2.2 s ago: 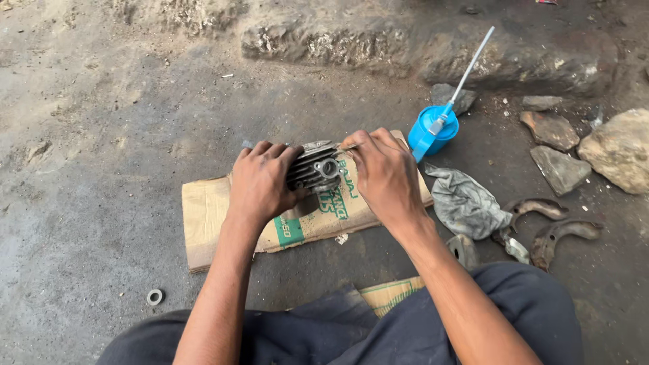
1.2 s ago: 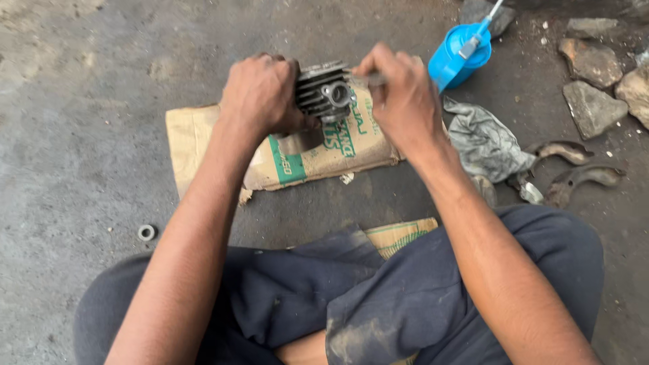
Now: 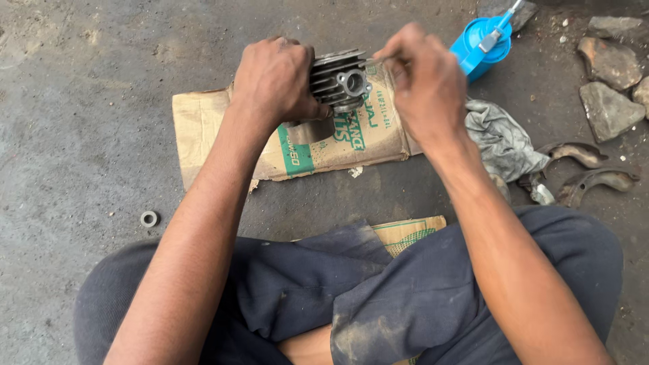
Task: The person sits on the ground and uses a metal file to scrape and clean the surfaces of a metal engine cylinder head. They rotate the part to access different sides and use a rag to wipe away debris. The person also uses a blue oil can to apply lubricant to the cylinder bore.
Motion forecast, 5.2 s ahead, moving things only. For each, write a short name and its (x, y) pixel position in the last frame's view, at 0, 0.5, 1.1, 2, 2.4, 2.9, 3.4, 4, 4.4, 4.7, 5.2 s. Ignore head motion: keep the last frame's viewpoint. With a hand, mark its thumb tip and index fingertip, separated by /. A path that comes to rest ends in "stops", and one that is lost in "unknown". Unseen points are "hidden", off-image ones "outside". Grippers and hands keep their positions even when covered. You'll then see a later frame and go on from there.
flat metal file: (383, 60) (390, 75) (401, 47) (403, 64) (409, 52) (410, 53) (402, 69) (379, 68) (381, 73) (367, 75) (372, 77)
left hand: (319, 109)/(296, 75) (322, 110)/(298, 77) (323, 113)/(295, 77) (325, 114)/(298, 75) (325, 111)/(304, 71) (326, 106)/(301, 49) (310, 104)/(300, 53) (314, 104)/(302, 66) (316, 109)/(322, 62) (316, 111)/(316, 56) (331, 107)/(317, 62)
right hand: (392, 59)/(388, 52) (393, 78)/(385, 60) (378, 59)/(382, 48) (367, 67)/(364, 62) (404, 34)/(380, 50) (399, 51)/(405, 52) (405, 91)/(402, 70) (385, 83)/(381, 67) (375, 83)/(371, 73) (364, 80)/(363, 68) (371, 84)/(372, 71)

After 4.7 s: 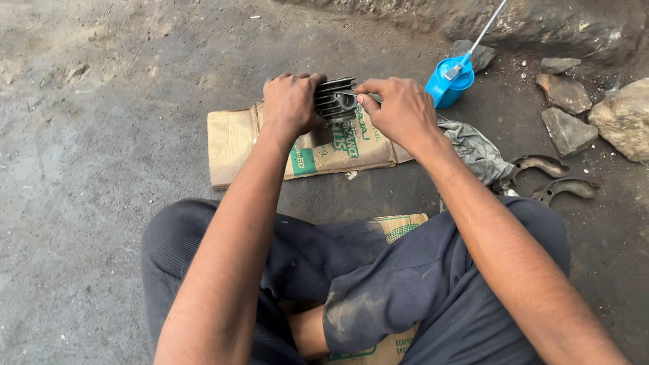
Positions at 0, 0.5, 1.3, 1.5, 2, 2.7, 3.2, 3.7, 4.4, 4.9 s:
finned metal engine cylinder: (326, 103) (331, 101) (331, 107) (330, 109) (332, 113) stops
flat metal file: (361, 95) (366, 97) (396, 104) (393, 103) (398, 111) (389, 108) stops
left hand: (321, 125)/(323, 81) (333, 121)/(323, 86) (331, 134)/(314, 97) (326, 137)/(312, 102) (326, 137)/(319, 101) (330, 133)/(321, 97) (334, 142)/(318, 98) stops
right hand: (358, 99)/(359, 90) (365, 103)/(366, 93) (406, 106)/(406, 98) (402, 105)/(402, 99) (412, 111)/(413, 107) (399, 109)/(401, 106) (403, 115)/(406, 114) (397, 110)/(399, 107) (401, 111)/(400, 108) (395, 114)/(398, 110)

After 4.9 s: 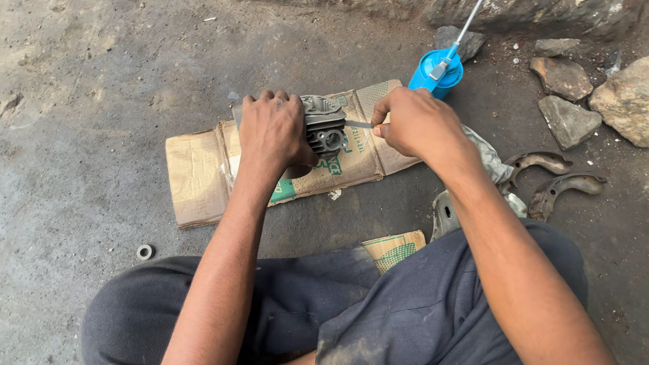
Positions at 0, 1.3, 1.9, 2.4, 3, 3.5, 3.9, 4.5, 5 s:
finned metal engine cylinder: (309, 129) (285, 115) (282, 117) (315, 104) (338, 84) (345, 87) (354, 61) (329, 88) (321, 85)
flat metal file: (365, 125) (386, 129) (362, 79) (351, 68) (400, 52) (402, 57) (444, 14) (375, 98) (378, 63)
left hand: (312, 161)/(292, 119) (291, 158)/(268, 92) (255, 146)/(239, 101) (314, 133)/(291, 66) (323, 131)/(280, 64) (310, 121)/(293, 66) (312, 113)/(294, 41) (317, 124)/(272, 67) (306, 112)/(278, 47)
right hand: (374, 130)/(378, 124) (399, 130)/(401, 114) (378, 95)/(382, 90) (340, 83)/(358, 78) (368, 59)/(382, 68) (363, 72)/(408, 56) (407, 31)/(418, 30) (354, 91)/(375, 82) (359, 80)/(371, 80)

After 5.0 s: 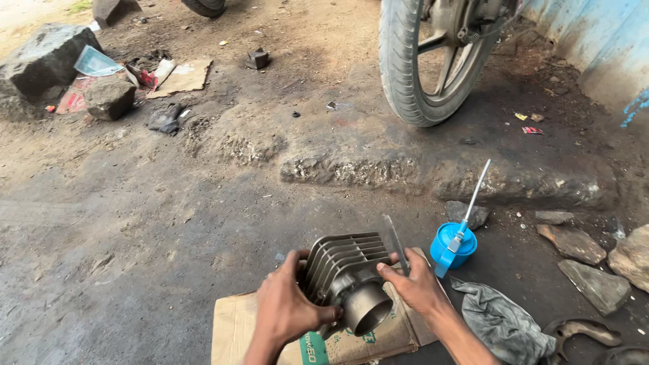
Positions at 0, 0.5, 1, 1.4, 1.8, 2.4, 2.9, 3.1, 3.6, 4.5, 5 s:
finned metal engine cylinder: (347, 276) (332, 262) (334, 278) (339, 292) (335, 287) (337, 285) (330, 280) (334, 277) (338, 275) (321, 285) (361, 312)
flat metal file: (396, 245) (390, 253) (393, 276) (399, 275) (394, 256) stops
blue oil can: (452, 246) (452, 246) (452, 246) (452, 246) (455, 243) (470, 251) (459, 320) (458, 302) (459, 250) (455, 265) (455, 265)
grey rag: (502, 323) (502, 323) (502, 323) (502, 323) (502, 323) (502, 323) (502, 323) (502, 323) (502, 323) (398, 327) (366, 341)
left hand: (333, 313)/(312, 252) (342, 310)/(345, 270) (361, 327)/(342, 274) (366, 330)/(353, 306) (340, 328)/(345, 298) (354, 354)/(332, 295) (323, 323)/(323, 287) (373, 332)/(339, 290) (355, 335)/(336, 288) (309, 291)/(288, 300) (352, 323)/(334, 265)
right hand: (380, 267)/(391, 264) (391, 257)/(379, 267) (395, 285)/(405, 273) (408, 267)/(420, 251) (451, 246)/(447, 254) (540, 252)/(515, 274) (498, 289)/(511, 334) (482, 274)/(487, 310) (492, 230)/(479, 254) (420, 322)/(420, 312) (377, 332)/(371, 309)

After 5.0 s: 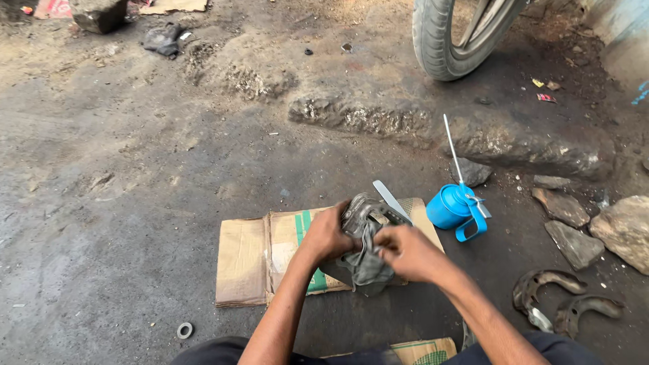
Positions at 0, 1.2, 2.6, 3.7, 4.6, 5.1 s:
finned metal engine cylinder: (365, 235) (372, 234) (374, 225) (334, 232) (336, 236) (340, 240)
grey rag: (367, 260) (372, 245) (388, 233) (355, 237) (352, 242) (362, 248)
left hand: (357, 243)/(343, 195) (344, 202)/(339, 208) (347, 202)/(334, 220) (305, 199)/(308, 208) (311, 203)/(310, 214) (321, 207)/(324, 221)
right hand: (378, 253)/(373, 235) (372, 290)/(366, 248) (360, 252)/(358, 234) (349, 252)/(346, 242) (368, 269)/(350, 248) (362, 276)/(364, 267)

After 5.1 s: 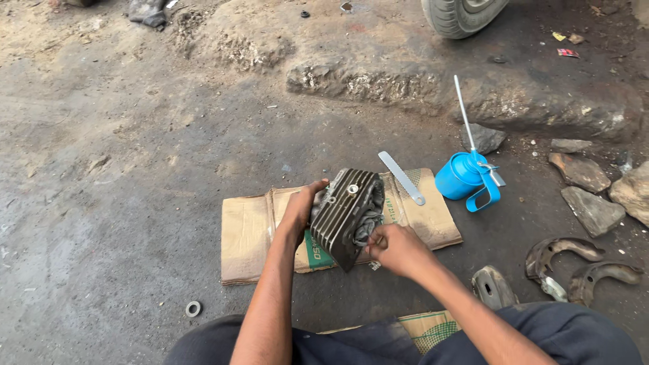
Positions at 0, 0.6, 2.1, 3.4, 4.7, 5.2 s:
finned metal engine cylinder: (346, 215) (346, 213) (336, 211) (335, 202) (330, 205) (331, 206)
left hand: (323, 181)/(328, 196) (322, 180)/(325, 194) (314, 177)/(320, 191) (301, 174)/(294, 198) (297, 177)/(301, 180) (295, 178)/(304, 192)
right hand: (368, 251)/(371, 241) (364, 244)/(353, 228) (351, 246)/(341, 238) (353, 251)/(345, 232) (350, 233)/(345, 219) (348, 236)/(328, 218)

